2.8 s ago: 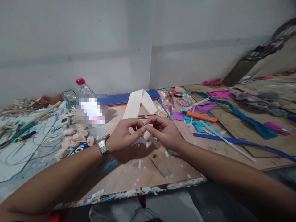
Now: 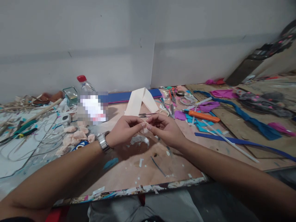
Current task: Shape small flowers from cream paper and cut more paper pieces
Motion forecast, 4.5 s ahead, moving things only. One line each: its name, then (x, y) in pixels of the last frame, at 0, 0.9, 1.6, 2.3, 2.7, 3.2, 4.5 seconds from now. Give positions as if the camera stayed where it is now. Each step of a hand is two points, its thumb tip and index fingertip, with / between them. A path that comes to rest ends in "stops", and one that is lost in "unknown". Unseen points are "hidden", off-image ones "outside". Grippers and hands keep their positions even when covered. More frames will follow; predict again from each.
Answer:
left hand: (149, 124)/(147, 129) (147, 123)/(147, 130) (149, 126)/(148, 130) (148, 123)/(146, 128) (149, 124)/(145, 126) (150, 130)/(144, 126) (150, 131)/(147, 127)

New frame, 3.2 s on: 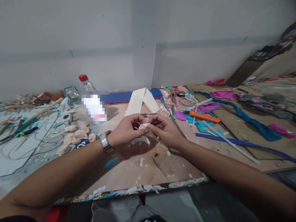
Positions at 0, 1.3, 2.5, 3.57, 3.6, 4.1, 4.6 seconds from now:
left hand: (152, 130)/(145, 126) (152, 131)/(148, 127) (149, 129)/(148, 132) (147, 124)/(147, 132) (147, 124)/(147, 132) (149, 124)/(147, 131) (151, 123)/(148, 130)
right hand: (146, 125)/(148, 125) (146, 127)/(145, 126) (150, 126)/(146, 126) (147, 133)/(142, 133) (147, 133)/(142, 133) (146, 132)/(145, 132) (147, 129)/(148, 130)

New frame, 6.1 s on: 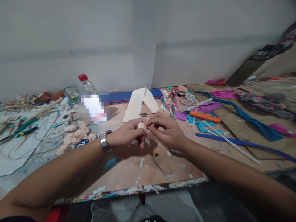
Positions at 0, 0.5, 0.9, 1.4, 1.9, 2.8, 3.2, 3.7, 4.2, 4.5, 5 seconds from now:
left hand: (152, 130)/(149, 131) (151, 127)/(149, 129) (151, 126)/(148, 130) (152, 133)/(151, 131) (150, 130)/(150, 129) (151, 127)/(148, 129) (150, 124)/(145, 130) (152, 123)/(147, 129) (152, 122)/(146, 126) (152, 123)/(145, 123) (154, 130)/(146, 130)
right hand: (149, 126)/(146, 127) (148, 128)/(145, 128) (148, 129)/(148, 129) (148, 128)/(149, 129) (147, 126)/(146, 123) (148, 129)/(148, 129) (146, 133)/(149, 130) (147, 130)/(147, 127) (148, 129)/(148, 130) (149, 127)/(149, 129) (146, 129)/(149, 130)

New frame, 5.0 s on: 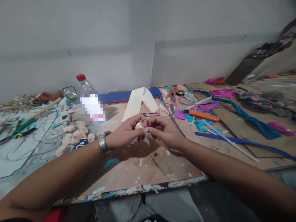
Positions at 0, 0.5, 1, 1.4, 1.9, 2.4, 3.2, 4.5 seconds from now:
small cream paper flower: (140, 126) (141, 126) (141, 124) (142, 124) (146, 120) (149, 122) (151, 125) (154, 127)
left hand: (152, 130)/(145, 129) (151, 127)/(147, 126) (151, 125)/(146, 124) (153, 132)/(147, 124) (153, 126)/(147, 123) (149, 125)/(144, 124) (146, 127)/(145, 126) (146, 126)/(145, 125)
right hand: (145, 128)/(147, 130) (147, 126)/(151, 135) (147, 126)/(147, 125) (146, 126)/(148, 127) (148, 124)/(149, 126) (144, 131)/(150, 124) (146, 129)/(145, 123) (149, 128)/(148, 128)

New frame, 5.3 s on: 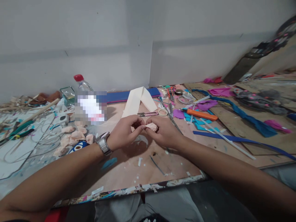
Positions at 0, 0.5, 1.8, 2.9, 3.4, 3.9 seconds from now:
right hand: (145, 128)/(146, 127) (144, 128)/(145, 128) (143, 129)/(144, 129) (143, 130)/(143, 125) (144, 129)/(141, 118) (145, 130)/(144, 128)

